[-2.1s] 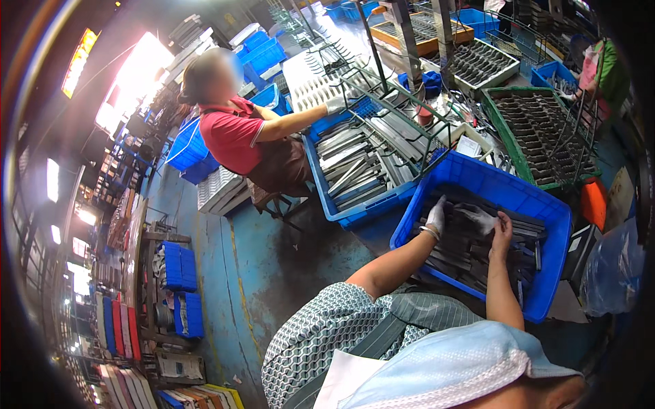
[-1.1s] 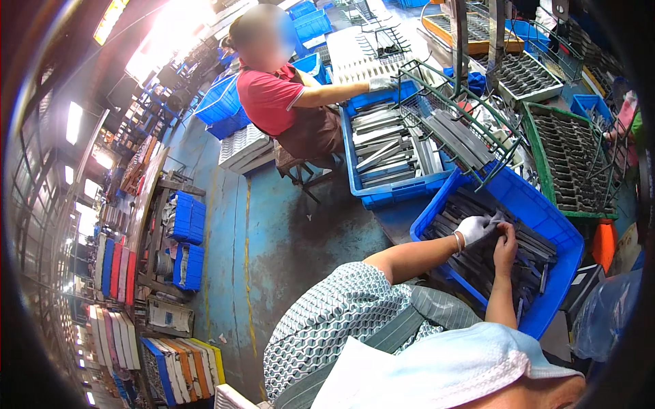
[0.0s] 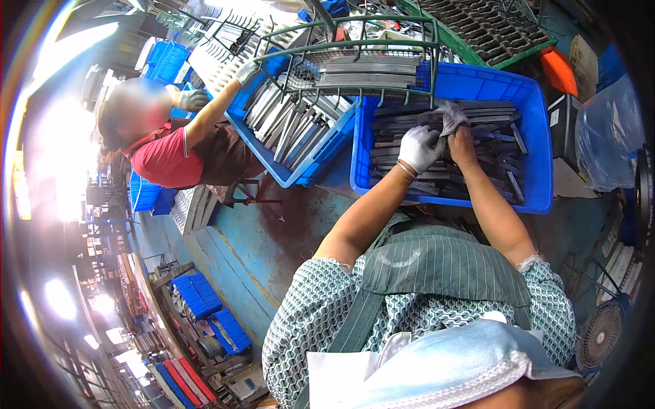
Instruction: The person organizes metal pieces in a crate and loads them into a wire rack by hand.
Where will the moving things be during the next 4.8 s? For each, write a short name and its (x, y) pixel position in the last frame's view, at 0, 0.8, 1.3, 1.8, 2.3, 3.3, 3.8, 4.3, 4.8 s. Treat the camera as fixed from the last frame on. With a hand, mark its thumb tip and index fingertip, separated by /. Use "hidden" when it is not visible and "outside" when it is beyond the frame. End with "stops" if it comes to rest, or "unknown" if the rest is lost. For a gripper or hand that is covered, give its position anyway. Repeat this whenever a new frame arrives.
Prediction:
left hand: (442, 141)/(436, 140) (451, 140)/(449, 134) (450, 141)/(449, 132) (448, 137)/(447, 132) (442, 136)/(442, 132) (455, 152)/(457, 152) (450, 154)/(454, 153) (428, 119)/(425, 110) (419, 115)/(412, 108)
right hand: (442, 124)/(447, 107) (454, 116)/(445, 113) (451, 124)/(447, 118) (448, 124)/(441, 121) (456, 118)/(444, 112) (438, 107)/(434, 101) (444, 114)/(433, 104) (453, 110)/(432, 108) (438, 109)/(437, 104)

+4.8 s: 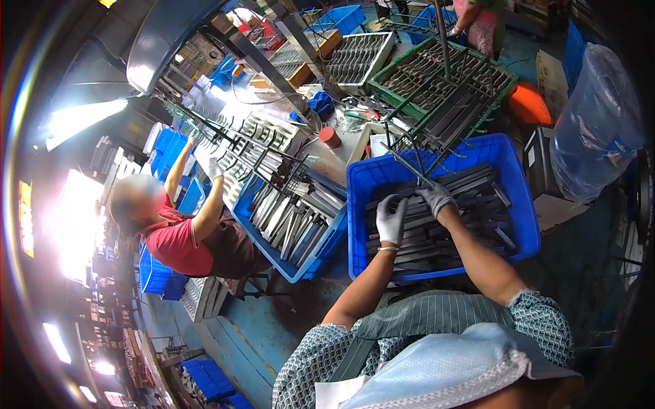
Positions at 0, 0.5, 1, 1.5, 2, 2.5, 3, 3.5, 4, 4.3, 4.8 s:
left hand: (404, 202)/(397, 196) (428, 221)/(425, 218) (425, 224)/(422, 218) (439, 220)/(431, 220) (453, 242)/(455, 235) (426, 210)/(419, 202) (451, 209)/(449, 207) (466, 219)/(461, 214) (456, 229)/(458, 217) (443, 237)/(444, 227) (334, 204)/(331, 196)
right hand: (420, 192)/(419, 186) (422, 219)/(421, 198) (417, 213)/(418, 197) (402, 223)/(402, 210) (416, 204)/(423, 189) (412, 191)/(412, 179) (453, 173)/(435, 168) (458, 162)/(438, 162) (460, 174)/(441, 169) (425, 181)/(421, 167) (430, 206)/(424, 212)

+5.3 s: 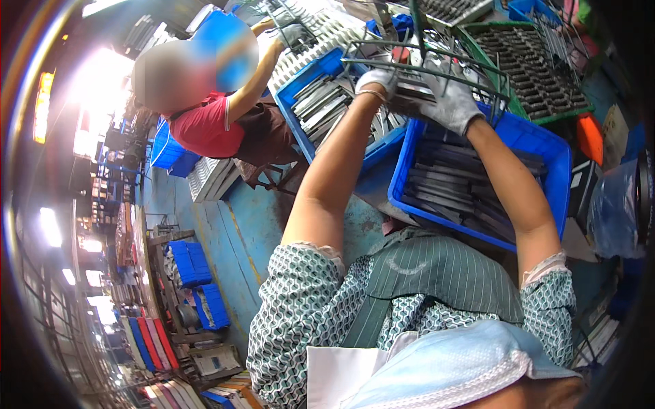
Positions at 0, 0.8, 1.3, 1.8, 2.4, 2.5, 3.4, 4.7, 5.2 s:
bundle of flat metal strips: (413, 94) (429, 96) (434, 87) (456, 95) (459, 144) (458, 175) hidden hidden hidden
bundle of flat metal strips: hidden hidden hidden hidden (463, 97) (472, 96) (513, 107) (538, 99) (555, 118)
left hand: (401, 70)/(387, 79) (413, 70)/(406, 77) (412, 47)/(418, 55) (430, 61)/(433, 61) (429, 61)/(424, 67) (439, 63)/(435, 71) (489, 89)/(476, 82) (532, 106)/(527, 85) (550, 125)/(551, 108)
right hand: (424, 103)/(424, 71) (432, 116)/(438, 80) (438, 118)/(448, 70) (463, 114)/(462, 72) (486, 142)/(464, 120) (484, 175)/(461, 152) (537, 92)/(540, 92) (553, 77)/(547, 78) (581, 109)/(574, 105)

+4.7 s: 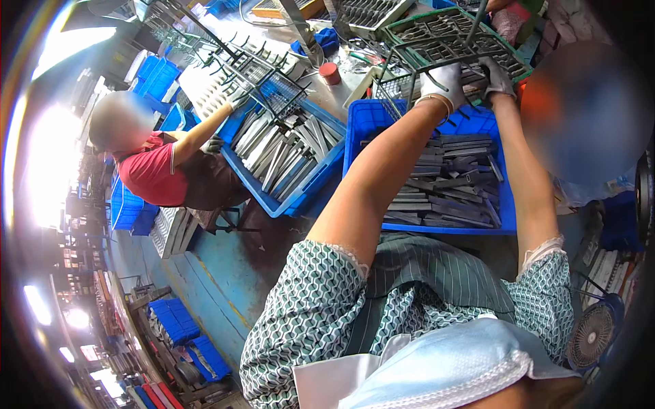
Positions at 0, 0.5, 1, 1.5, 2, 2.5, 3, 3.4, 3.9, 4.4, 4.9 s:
bundle of flat metal strips: (471, 80) (491, 94) (484, 196) (427, 148) hidden hidden hidden hidden hidden hidden hidden
left hand: (465, 89)/(456, 70) (488, 102)/(485, 86) (492, 208)/(501, 193) (404, 151)/(410, 133) (365, 160)/(354, 143) (352, 148)/(341, 145) (354, 150)/(344, 155) (352, 151)/(342, 151) (354, 150)/(341, 146) stops
right hand: (483, 54)/(477, 57) (517, 76)/(509, 75) (535, 179)/(522, 192) (478, 155)/(469, 159) (456, 144)/(449, 147) (420, 160)/(419, 164) (416, 172)/(418, 176) (417, 167)/(419, 178) (415, 177)/(417, 183) (416, 175)/(420, 184) (417, 174)/(422, 184)

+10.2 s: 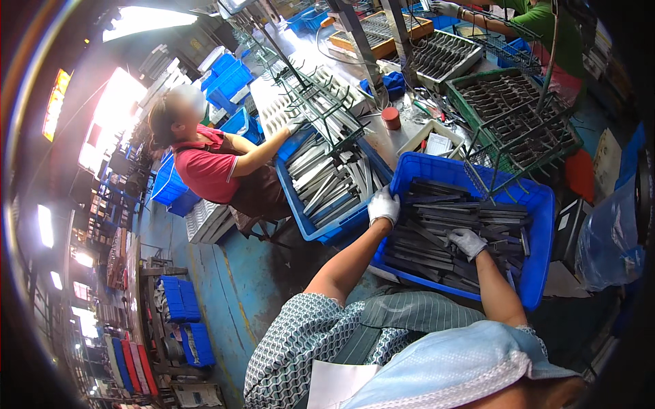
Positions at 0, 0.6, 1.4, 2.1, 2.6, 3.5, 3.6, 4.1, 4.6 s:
left hand: (396, 195)/(387, 188) (397, 196)/(387, 190) (403, 195)/(396, 188) (395, 211)/(398, 194) (395, 211)/(400, 204) stops
right hand: (447, 234)/(447, 244) (467, 214)/(468, 224) (466, 228)/(473, 220) (464, 226)/(470, 210) stops

